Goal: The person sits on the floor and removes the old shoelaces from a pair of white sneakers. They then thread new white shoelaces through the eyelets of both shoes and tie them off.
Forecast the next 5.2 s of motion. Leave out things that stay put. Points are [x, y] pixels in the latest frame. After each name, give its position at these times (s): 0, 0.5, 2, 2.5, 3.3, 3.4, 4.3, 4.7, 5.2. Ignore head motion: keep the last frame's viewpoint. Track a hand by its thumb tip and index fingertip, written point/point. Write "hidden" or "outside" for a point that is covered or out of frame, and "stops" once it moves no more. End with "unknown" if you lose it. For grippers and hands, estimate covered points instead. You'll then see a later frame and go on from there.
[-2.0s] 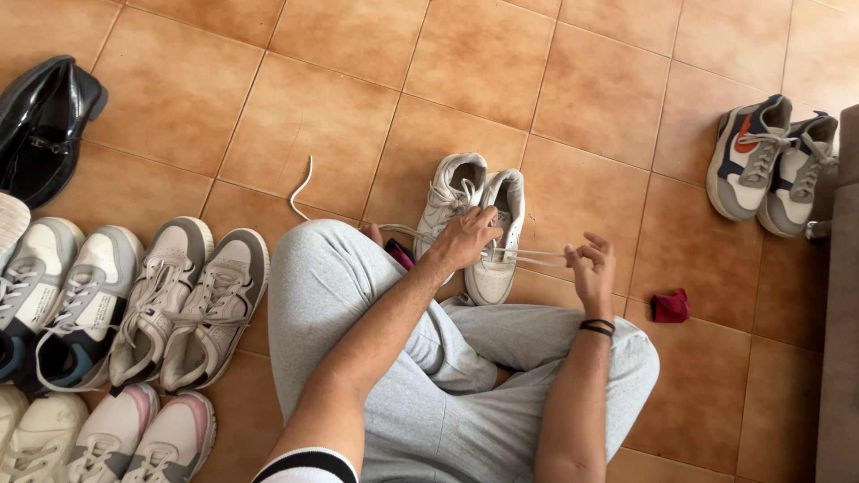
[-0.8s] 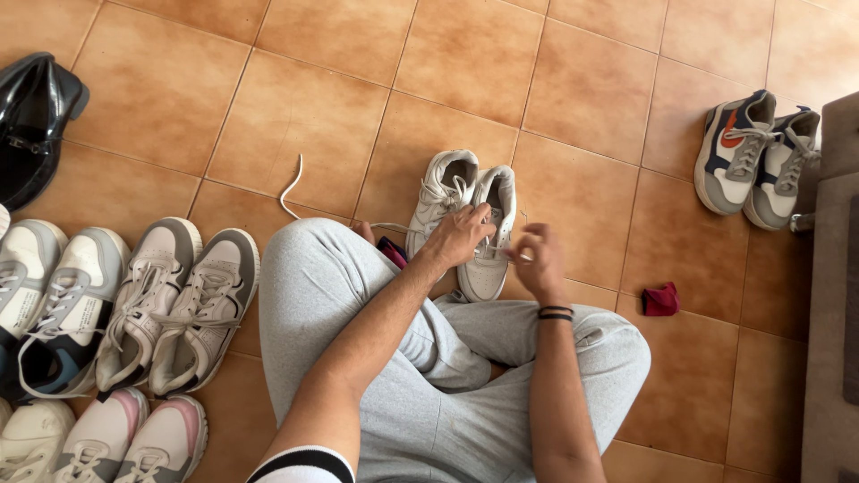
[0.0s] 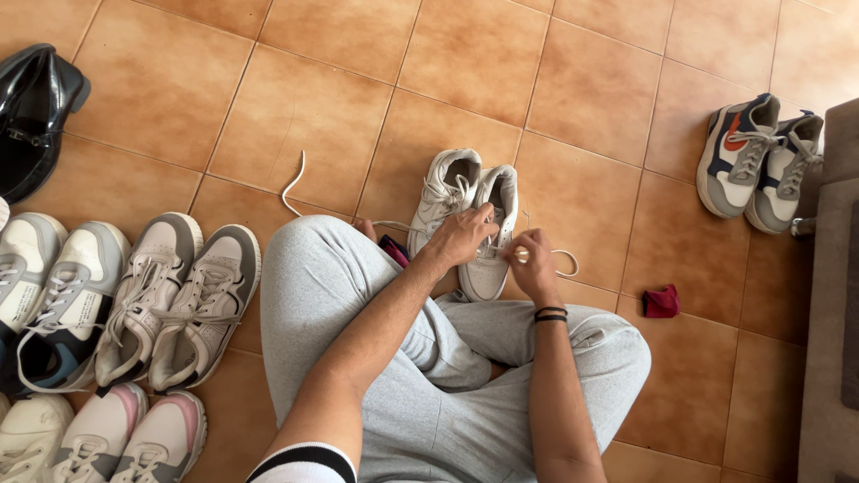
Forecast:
white shoelace: [507, 252] [519, 260] [495, 250] [496, 251] [492, 249] [493, 250] [490, 247] stops
left hand: [471, 236]/[486, 236] [485, 246]/[487, 236] [480, 251]/[485, 244] [488, 251]/[486, 247] [491, 250]/[486, 249] [492, 247]/[486, 249] [494, 249]/[481, 241] [480, 242]/[473, 247] [484, 243]/[473, 246]
right hand: [505, 251]/[517, 251] [719, 282]/[701, 279] [496, 251]/[512, 223] stops

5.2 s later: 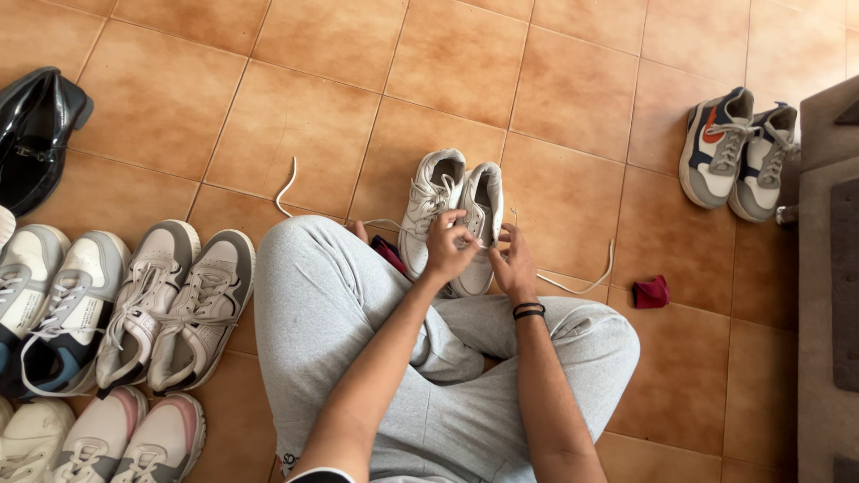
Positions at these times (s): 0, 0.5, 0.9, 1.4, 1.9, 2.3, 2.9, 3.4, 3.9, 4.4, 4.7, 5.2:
white shoelace: [479, 244] [475, 243] [482, 249] [457, 239] [487, 246] [474, 242] [430, 231] [415, 228] [404, 228] [420, 230] [450, 243] [466, 253]
left hand: [478, 243]/[467, 247] [478, 228]/[470, 217] [481, 248]/[481, 241] [444, 232]/[438, 232] [475, 245]/[479, 243] [459, 238]/[459, 241] [392, 215]/[389, 216] [363, 203]/[365, 203] [483, 249]/[484, 245] [466, 247]/[466, 247] [438, 219]/[436, 219] [572, 352]/[586, 339]
right hand: [491, 249]/[506, 224] [492, 250]/[507, 225] [490, 251]/[505, 225] [492, 249]/[505, 223] [494, 250]/[508, 223] [493, 249]/[505, 222] [491, 253]/[503, 226] [493, 252]/[506, 225] [496, 250]/[508, 225] [493, 252]/[505, 224] [494, 252]/[507, 225] [481, 292]/[479, 266]

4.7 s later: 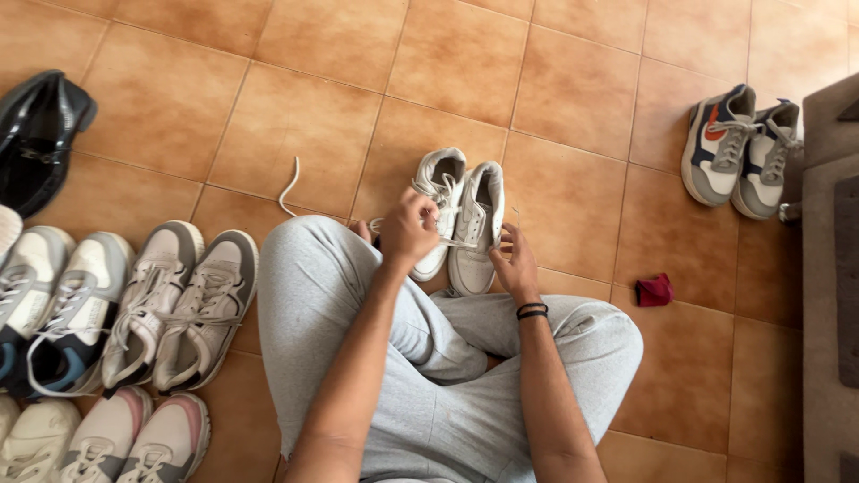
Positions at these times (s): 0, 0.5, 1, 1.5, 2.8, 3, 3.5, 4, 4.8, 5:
white shoelace: [447, 241] [462, 250] [534, 255] [498, 251] [443, 231] [426, 242] [308, 253] [198, 271] [424, 256] [422, 244]
left hand: [435, 218]/[434, 217] [568, 348]/[582, 334] [474, 254]/[483, 249] [466, 238]/[453, 230] [412, 205]/[412, 217] [356, 211]/[366, 218] outside/[63, 262] outside [291, 179]/[319, 173] [227, 161]/[244, 159]
right hand: [492, 251]/[505, 224] [478, 289]/[476, 264] [814, 323]/[794, 316] [512, 259]/[527, 233] [465, 246]/[471, 231] [466, 246]/[471, 231] [467, 246]/[472, 231] [472, 246]/[475, 230] [544, 321]/[533, 324] [585, 323]/[580, 318]

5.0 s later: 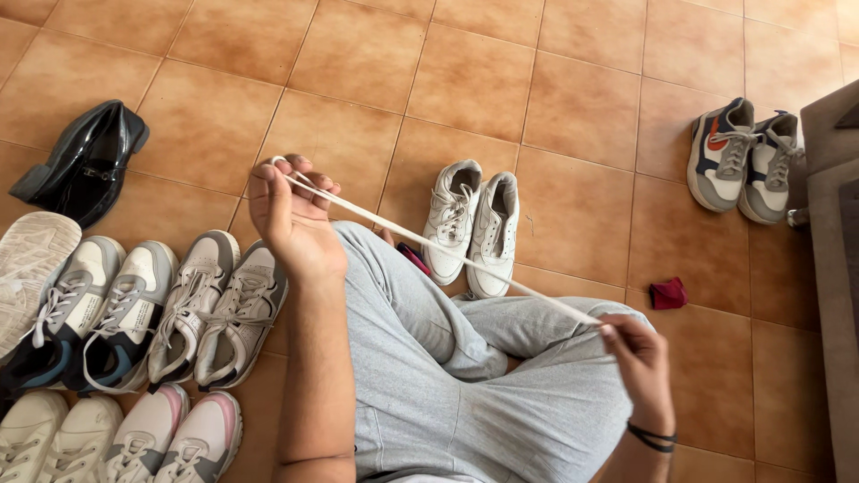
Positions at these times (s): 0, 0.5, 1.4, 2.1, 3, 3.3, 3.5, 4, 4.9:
white shoelace: [443, 250] [491, 273] [496, 281] [501, 282] [503, 270] [508, 271] [513, 268] [512, 268] [535, 273]
left hand: [274, 173]/[287, 172] [336, 204]/[343, 214] [362, 230]/[362, 236] [354, 226]/[357, 231] [348, 225]/[346, 226] [349, 229]/[345, 222] [344, 226]/[346, 215] [344, 225]/[344, 217] [351, 225]/[351, 225]
right hand: [605, 328]/[599, 323] [655, 313]/[656, 314] [647, 328]/[654, 332] [666, 332]/[666, 333] [683, 319]/[681, 316] [690, 316]/[691, 316] [693, 315]/[693, 316] [691, 314]/[690, 318] [745, 315]/[728, 329]

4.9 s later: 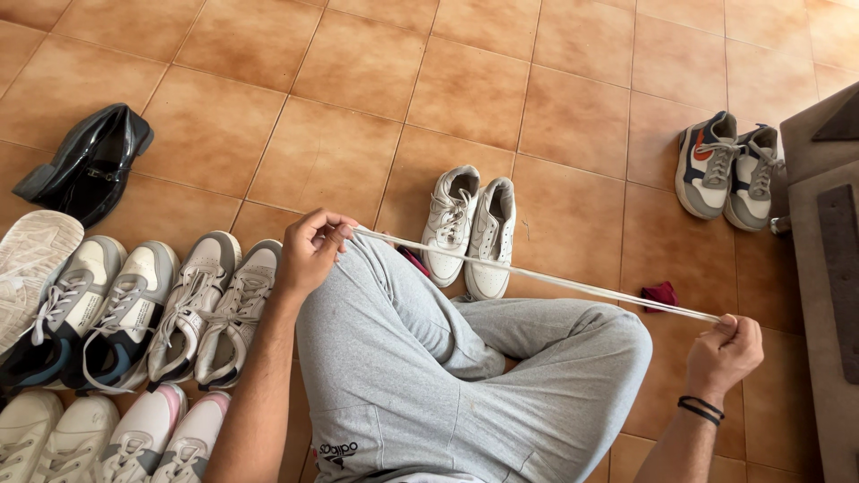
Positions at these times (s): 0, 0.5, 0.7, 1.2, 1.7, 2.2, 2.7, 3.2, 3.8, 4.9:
white shoelace: [530, 275] [541, 277] [542, 278] [518, 274] [499, 293] [502, 292] [504, 290] [506, 287] [510, 290] [505, 298]
left hand: [351, 227]/[351, 226] [358, 228]/[354, 233] [359, 233]/[355, 234] [433, 259]/[428, 259] [499, 291]/[483, 288] [503, 293]/[488, 290] [504, 299]/[490, 293] [509, 290]/[493, 287] [506, 291]/[493, 288] [507, 293]/[495, 303]
right hand: [733, 318]/[718, 332] [747, 316]/[728, 331] [736, 314]/[721, 326] [631, 278]/[636, 279] [496, 297]/[495, 290] [508, 294]/[503, 296] [504, 297]/[503, 293] [507, 296]/[511, 287] [511, 293]/[503, 296] [510, 302]/[513, 294]

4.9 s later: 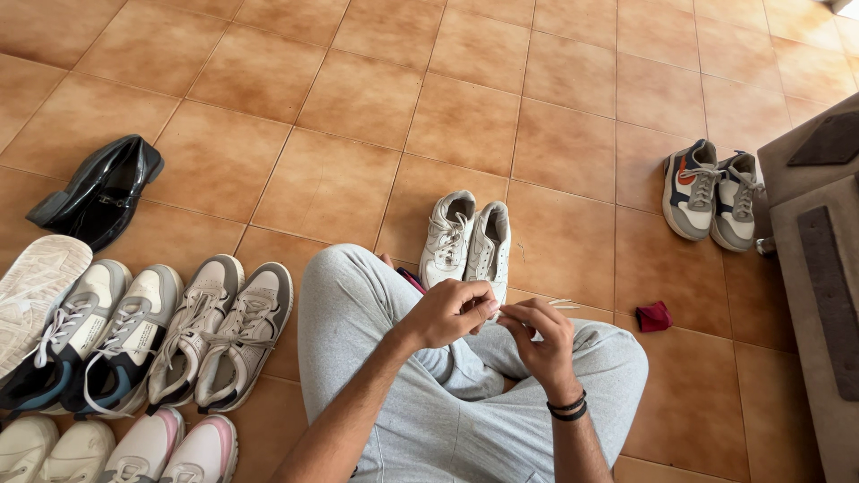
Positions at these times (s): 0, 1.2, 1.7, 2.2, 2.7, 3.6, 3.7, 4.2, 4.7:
white shoelace: [495, 311] [499, 315] [505, 317] [505, 325] [504, 322] [514, 321] [514, 318] [512, 316] [506, 318]
left hand: [497, 306]/[486, 317] [503, 324]/[493, 324] [507, 326]/[495, 323] [501, 330]/[491, 325] [495, 327]/[485, 323] [483, 319]/[479, 327] [481, 315]/[476, 324] [466, 315]/[463, 325] [461, 316]/[456, 324]
right hand: [501, 316]/[503, 308] [507, 322]/[505, 315] [506, 327]/[507, 318] [509, 328]/[509, 334] [514, 329]/[515, 328] [547, 321]/[547, 312] [551, 319]/[551, 311] stops

